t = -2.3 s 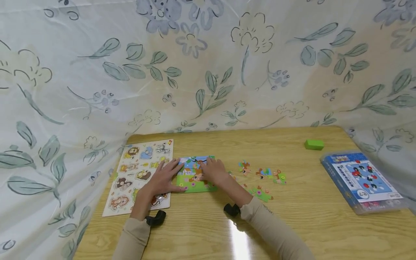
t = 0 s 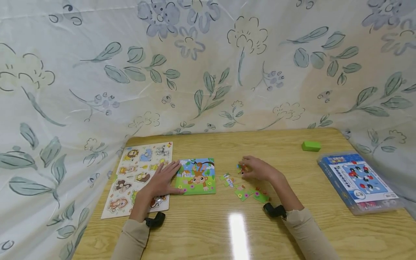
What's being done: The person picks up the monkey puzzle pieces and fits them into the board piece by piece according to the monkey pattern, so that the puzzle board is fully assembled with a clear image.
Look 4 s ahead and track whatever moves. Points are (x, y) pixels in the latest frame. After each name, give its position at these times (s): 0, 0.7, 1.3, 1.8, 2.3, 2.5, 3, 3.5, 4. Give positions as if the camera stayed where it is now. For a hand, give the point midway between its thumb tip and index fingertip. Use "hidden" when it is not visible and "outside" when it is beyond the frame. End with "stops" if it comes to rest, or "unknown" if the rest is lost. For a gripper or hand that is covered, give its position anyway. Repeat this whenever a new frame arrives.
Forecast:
puzzle piece with white house and green grass: (228, 181) (228, 181) (228, 180) (226, 178) (226, 178) (226, 178) (225, 178) (225, 178) (207, 178)
right hand: (242, 170) (233, 178) (231, 187) (229, 184) (228, 183) (229, 183) (229, 183) (227, 180) (209, 179)

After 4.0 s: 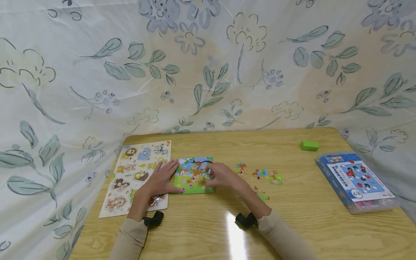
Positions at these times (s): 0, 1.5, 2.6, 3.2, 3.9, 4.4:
puzzle piece with white house and green grass: (206, 177) (182, 175) stops
right hand: (208, 178) (184, 176) stops

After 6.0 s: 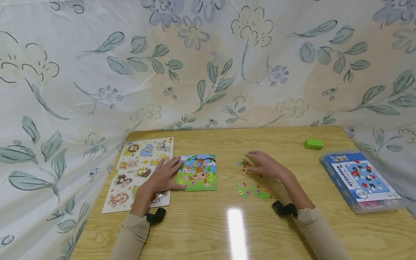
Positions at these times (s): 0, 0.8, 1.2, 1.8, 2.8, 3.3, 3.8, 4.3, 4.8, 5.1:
right hand: (247, 163) (247, 167) stops

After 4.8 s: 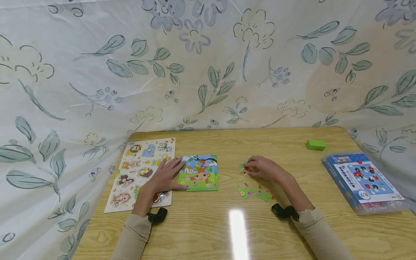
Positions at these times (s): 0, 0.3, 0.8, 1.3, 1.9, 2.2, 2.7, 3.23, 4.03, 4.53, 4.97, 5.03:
puzzle piece with brown monkey face and body: (244, 168) (244, 168) (242, 167) (228, 166) (198, 170) stops
right hand: (248, 172) (248, 171) (245, 168) (231, 168) (200, 172) stops

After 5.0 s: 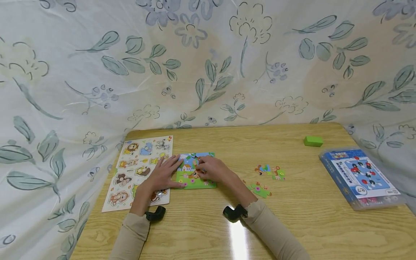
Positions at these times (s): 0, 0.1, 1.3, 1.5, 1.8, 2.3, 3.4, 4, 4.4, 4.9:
right hand: (198, 172) (198, 173) (210, 168) (232, 167) (259, 167) (268, 168) (267, 173) stops

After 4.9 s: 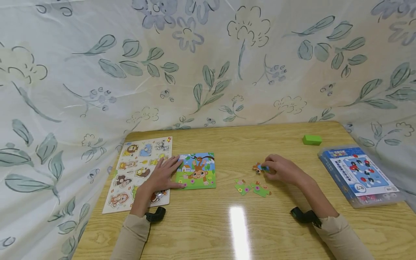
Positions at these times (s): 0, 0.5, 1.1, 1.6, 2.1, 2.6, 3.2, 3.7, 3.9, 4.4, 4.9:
puzzle piece with monkey eye and blue sky: (261, 168) (259, 168) (258, 168) (255, 167) (226, 171) (207, 169) stops
right hand: (266, 172) (264, 171) (263, 170) (261, 170) (231, 173) (208, 173) stops

